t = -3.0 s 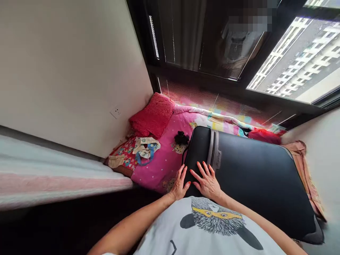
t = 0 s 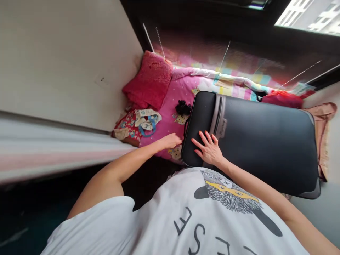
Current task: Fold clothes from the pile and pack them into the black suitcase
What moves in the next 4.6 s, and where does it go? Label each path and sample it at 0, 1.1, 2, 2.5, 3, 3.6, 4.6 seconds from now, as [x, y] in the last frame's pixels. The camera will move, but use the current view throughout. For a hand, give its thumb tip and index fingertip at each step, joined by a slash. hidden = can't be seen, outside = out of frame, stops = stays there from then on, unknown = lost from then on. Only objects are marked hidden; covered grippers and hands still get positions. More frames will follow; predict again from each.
black suitcase: [252, 142] [251, 143] [252, 141] [255, 147] [254, 148] [244, 149] [248, 164]
left hand: [177, 143]/[177, 146] [192, 169]/[192, 169] [201, 175]/[199, 176] [201, 179]/[202, 176] [203, 177]/[204, 179] [201, 173]/[202, 175] [202, 169]/[201, 169]
right hand: [195, 150]/[192, 140] [241, 190]/[238, 189] unknown

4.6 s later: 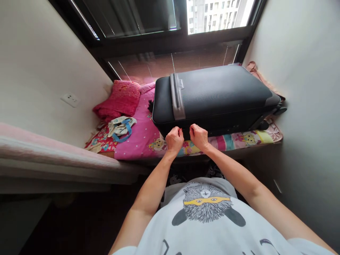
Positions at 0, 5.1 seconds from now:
black suitcase: [212, 99] [204, 107]
left hand: [180, 130]/[181, 133] [147, 130]/[145, 129]
right hand: [192, 129]/[190, 131] [251, 125]/[250, 123]

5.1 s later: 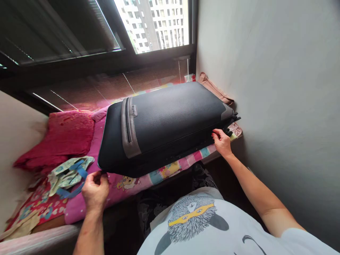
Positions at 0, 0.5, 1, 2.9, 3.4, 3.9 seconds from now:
black suitcase: [167, 127] [166, 126] [166, 124] [182, 140] [178, 137] [169, 131]
left hand: [105, 173]/[103, 172] [105, 172]/[106, 172] [97, 173]/[101, 173] unknown
right hand: [213, 133]/[213, 132] [228, 127]/[227, 129] [234, 114]/[234, 116] [197, 80]/[198, 87] [197, 83]/[198, 86] [185, 89]/[185, 88]

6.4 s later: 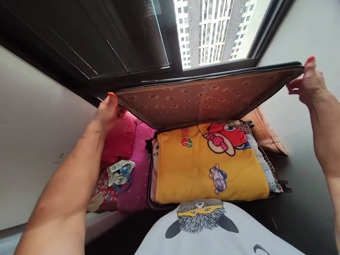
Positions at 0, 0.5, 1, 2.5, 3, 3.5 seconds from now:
black suitcase: [207, 138] [205, 131] [202, 129] [203, 152] stops
yellow cartoon blanket: [208, 163] [208, 163] [208, 163] [206, 162] [209, 147] [209, 145]
left hand: [109, 89]/[124, 98] [139, 87]/[136, 91] [164, 125]/[161, 123] [171, 187]/[178, 177] unknown
right hand: [313, 57]/[291, 73] [259, 67]/[256, 71] [240, 109]/[243, 107] [255, 188]/[249, 175] [260, 134]/[262, 130] [256, 124]/[255, 117]

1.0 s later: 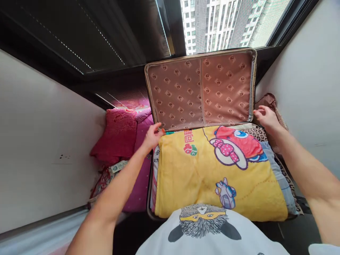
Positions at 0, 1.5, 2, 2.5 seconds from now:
black suitcase: [210, 138] [212, 171] stops
yellow cartoon blanket: [217, 172] [212, 174] [217, 162] [219, 166]
left hand: [165, 129]/[162, 125] [172, 199]/[180, 187] unknown
right hand: [254, 110]/[258, 107] [268, 206]/[262, 190] [287, 153]/[290, 147] [282, 138]/[280, 128]

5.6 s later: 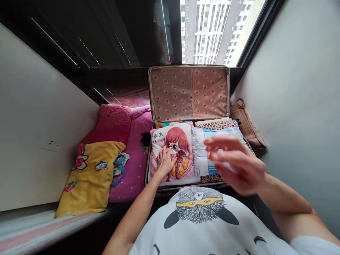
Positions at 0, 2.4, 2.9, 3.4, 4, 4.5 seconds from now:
pink cartoon girl pillow: [172, 153] hidden [127, 138] stops
blue plaid pillow: [218, 149] [111, 89] [111, 110] [112, 125] stops
left hand: [174, 158]/[171, 148] [85, 128]/[85, 130] unknown
right hand: [223, 157]/[214, 147] [171, 133]/[179, 124] [180, 150]/[192, 145] [218, 141]/[227, 136] [212, 140]/[213, 132] [205, 138]/[204, 131]

